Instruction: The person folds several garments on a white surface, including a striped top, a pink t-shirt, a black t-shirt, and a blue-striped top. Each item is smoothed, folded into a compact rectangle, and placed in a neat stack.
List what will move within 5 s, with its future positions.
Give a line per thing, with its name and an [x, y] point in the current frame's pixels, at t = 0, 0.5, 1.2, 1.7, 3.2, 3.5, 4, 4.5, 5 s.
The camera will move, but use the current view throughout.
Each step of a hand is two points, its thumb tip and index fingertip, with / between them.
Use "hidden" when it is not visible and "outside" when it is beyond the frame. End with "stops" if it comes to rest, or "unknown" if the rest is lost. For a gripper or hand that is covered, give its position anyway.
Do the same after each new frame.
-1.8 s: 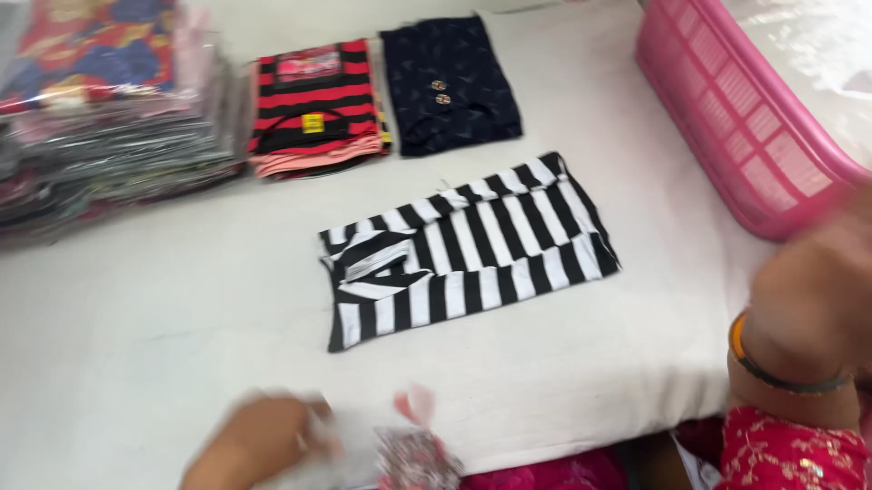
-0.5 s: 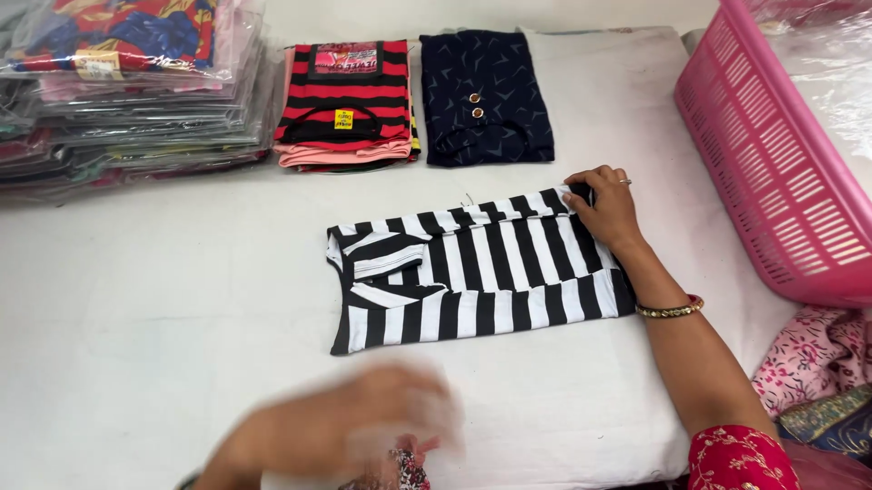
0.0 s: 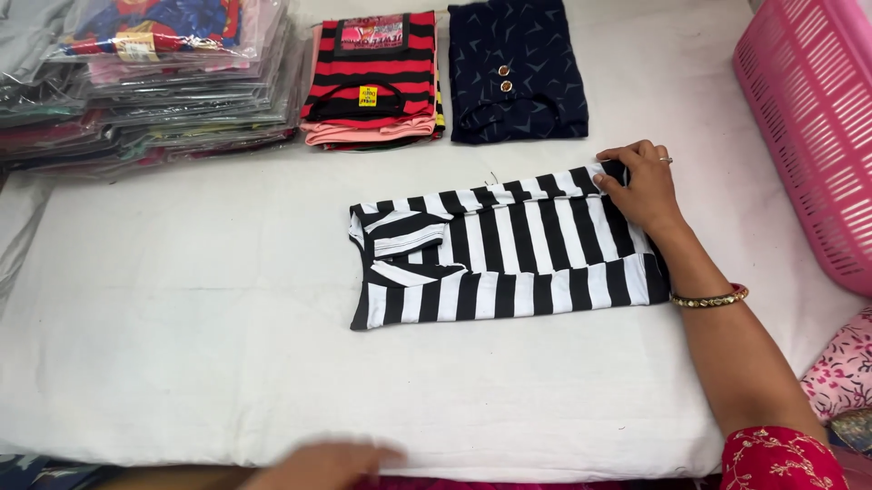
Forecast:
black-and-white striped top: [507, 248] [502, 259] [492, 252] [488, 255] [492, 255] [430, 263] [389, 251] [393, 257] [422, 245]
left hand: [378, 472]/[405, 437] [383, 222]/[364, 209] [404, 239]/[397, 231] [391, 241]/[388, 238] [635, 348]/[645, 282] [504, 358]/[505, 277] [342, 344]/[342, 297] [375, 294]/[319, 241] [346, 238]/[350, 209]
right hand: [598, 177]/[600, 159] [600, 185]/[614, 173] [621, 198]/[613, 189] [622, 206]/[617, 201] [603, 175]/[595, 165] [528, 162]/[504, 153] [354, 186]/[343, 178] [360, 212]/[345, 192] [512, 179]/[491, 148]

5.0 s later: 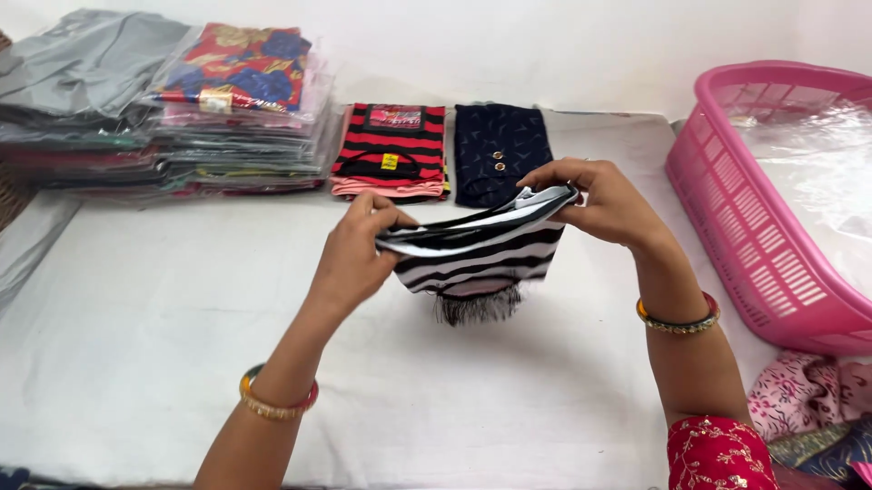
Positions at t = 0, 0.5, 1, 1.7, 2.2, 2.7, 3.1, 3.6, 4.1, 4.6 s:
black-and-white striped top: [477, 248] [492, 276] [497, 316] [498, 308] [498, 307] [497, 310] [495, 313] stops
left hand: [401, 249]/[409, 225] [426, 315]/[446, 308] [490, 308]/[491, 265] [468, 321]/[473, 266] [434, 357]/[451, 340] [433, 356]/[448, 353] [437, 343]/[448, 338] [490, 322]/[491, 269] [473, 323]/[472, 263] [451, 264]/[436, 256]
right hand: [538, 210]/[524, 186] [566, 305]/[553, 292] [509, 301]/[503, 254] [518, 311]/[509, 250] [570, 351]/[553, 343] [565, 346]/[558, 341] [565, 346]/[546, 338] [495, 320]/[492, 267] [511, 304]/[509, 253] [517, 263]/[527, 248]

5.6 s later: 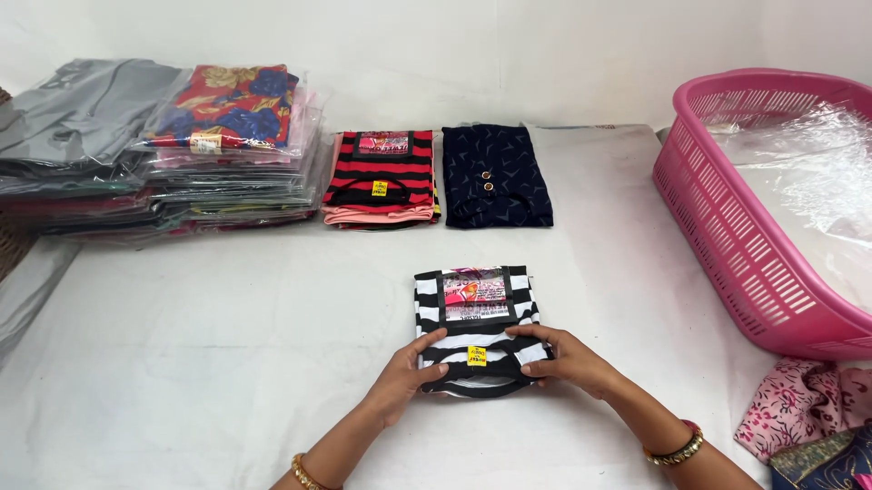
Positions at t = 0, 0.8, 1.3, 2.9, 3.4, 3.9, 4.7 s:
black-and-white striped top: [477, 331] [416, 201] [382, 172] stops
pink t-shirt: hidden hidden hidden hidden outside outside [333, 391]
left hand: [450, 367]/[447, 332] [362, 197]/[367, 163] [342, 196]/[341, 175] [160, 281]/[132, 242] unknown
right hand: [521, 372]/[507, 335] [467, 215]/[454, 171] [412, 201]/[414, 189] [413, 279]/[407, 266] [410, 285]/[404, 274] [436, 298]/[428, 286] [494, 315]/[477, 284]

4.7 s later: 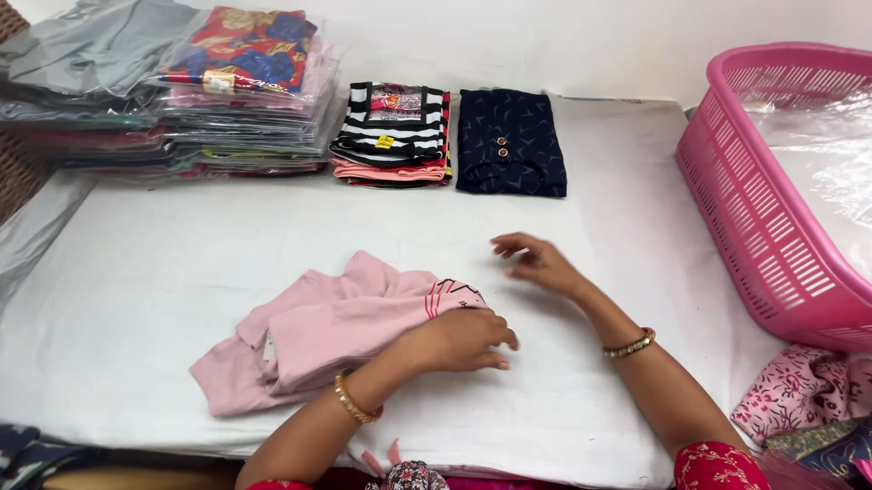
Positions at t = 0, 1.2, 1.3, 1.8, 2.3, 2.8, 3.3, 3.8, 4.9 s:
pink t-shirt: [341, 331] [479, 300] [477, 299] [499, 288] [491, 302] [482, 266] [442, 265] [438, 274] [474, 265]
left hand: [506, 369]/[510, 350] [477, 276]/[498, 252] [476, 251]/[492, 229] [509, 305]/[508, 282] [462, 246]/[467, 244] [389, 194]/[407, 175] [327, 162]/[337, 151] [405, 259]/[413, 211] [384, 239]/[384, 185]
right hand: [504, 276]/[490, 244] [548, 267]/[530, 245] [574, 240]/[559, 224] [637, 199]/[642, 178] [599, 257]/[588, 219] [575, 239]/[577, 229] [598, 234]/[596, 197] [517, 262]/[517, 242] [551, 186]/[540, 181]

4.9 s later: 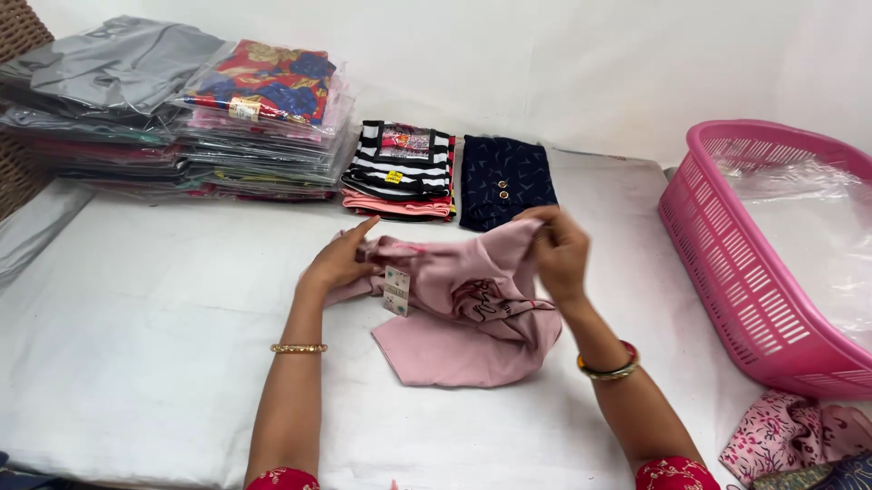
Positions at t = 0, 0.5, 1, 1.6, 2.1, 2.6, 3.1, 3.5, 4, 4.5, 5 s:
pink t-shirt: [461, 299] [543, 242] [715, 190] [489, 278] [472, 286] [475, 275] [469, 259] [468, 257] [477, 243] [474, 187] [517, 121]
left hand: [376, 272]/[377, 221] [437, 147]/[437, 136] outside [287, 298]/[300, 263] [312, 481]/[351, 407] [304, 369]/[323, 351] [316, 309]/[323, 256] [312, 304]/[313, 256] [304, 202]/[302, 185] [307, 100]/[308, 90] [291, 38]/[290, 27]
right hand: [536, 226]/[527, 221] [829, 162]/[838, 149] [866, 401]/[833, 369] [473, 417]/[448, 407] [652, 454]/[632, 396] [668, 382]/[664, 371] [662, 338]/[674, 295] [661, 353]/[701, 291] [694, 257]/[695, 241] [679, 180]/[678, 172] [816, 92]/[818, 79]

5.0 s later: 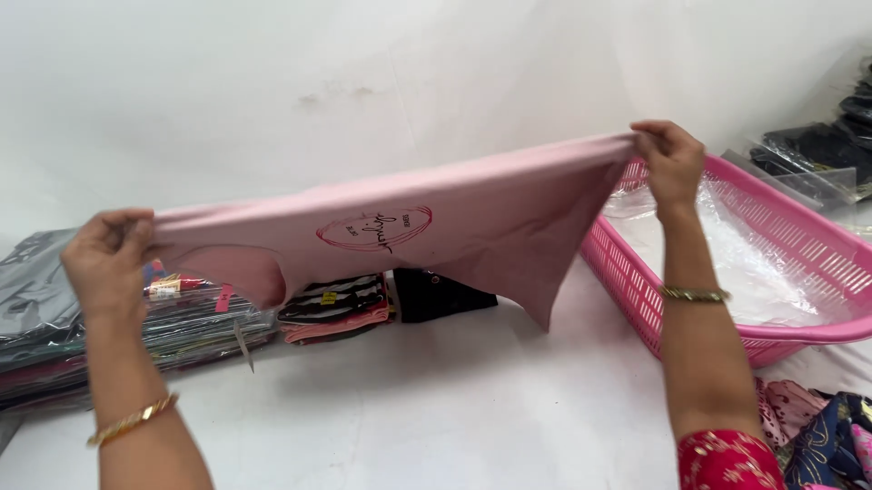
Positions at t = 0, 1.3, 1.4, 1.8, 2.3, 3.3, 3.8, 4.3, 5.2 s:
pink t-shirt: [402, 225] [398, 404] [400, 406] [431, 415] [432, 410] [424, 399] [418, 425] [422, 434] [412, 445]
left hand: [151, 224]/[147, 215] outside/[285, 484] outside [293, 465]/[293, 457] outside/[334, 457] [311, 300]/[287, 283] [262, 375]/[256, 360] [266, 419]/[264, 394] [241, 418]/[224, 420]
right hand: [637, 138]/[634, 128] [630, 442]/[621, 415] [633, 436]/[631, 418] [629, 411]/[630, 403] [557, 484]/[534, 429] [525, 315]/[513, 297] [569, 331]/[559, 328] [581, 366]/[545, 350] [554, 341]/[564, 332]

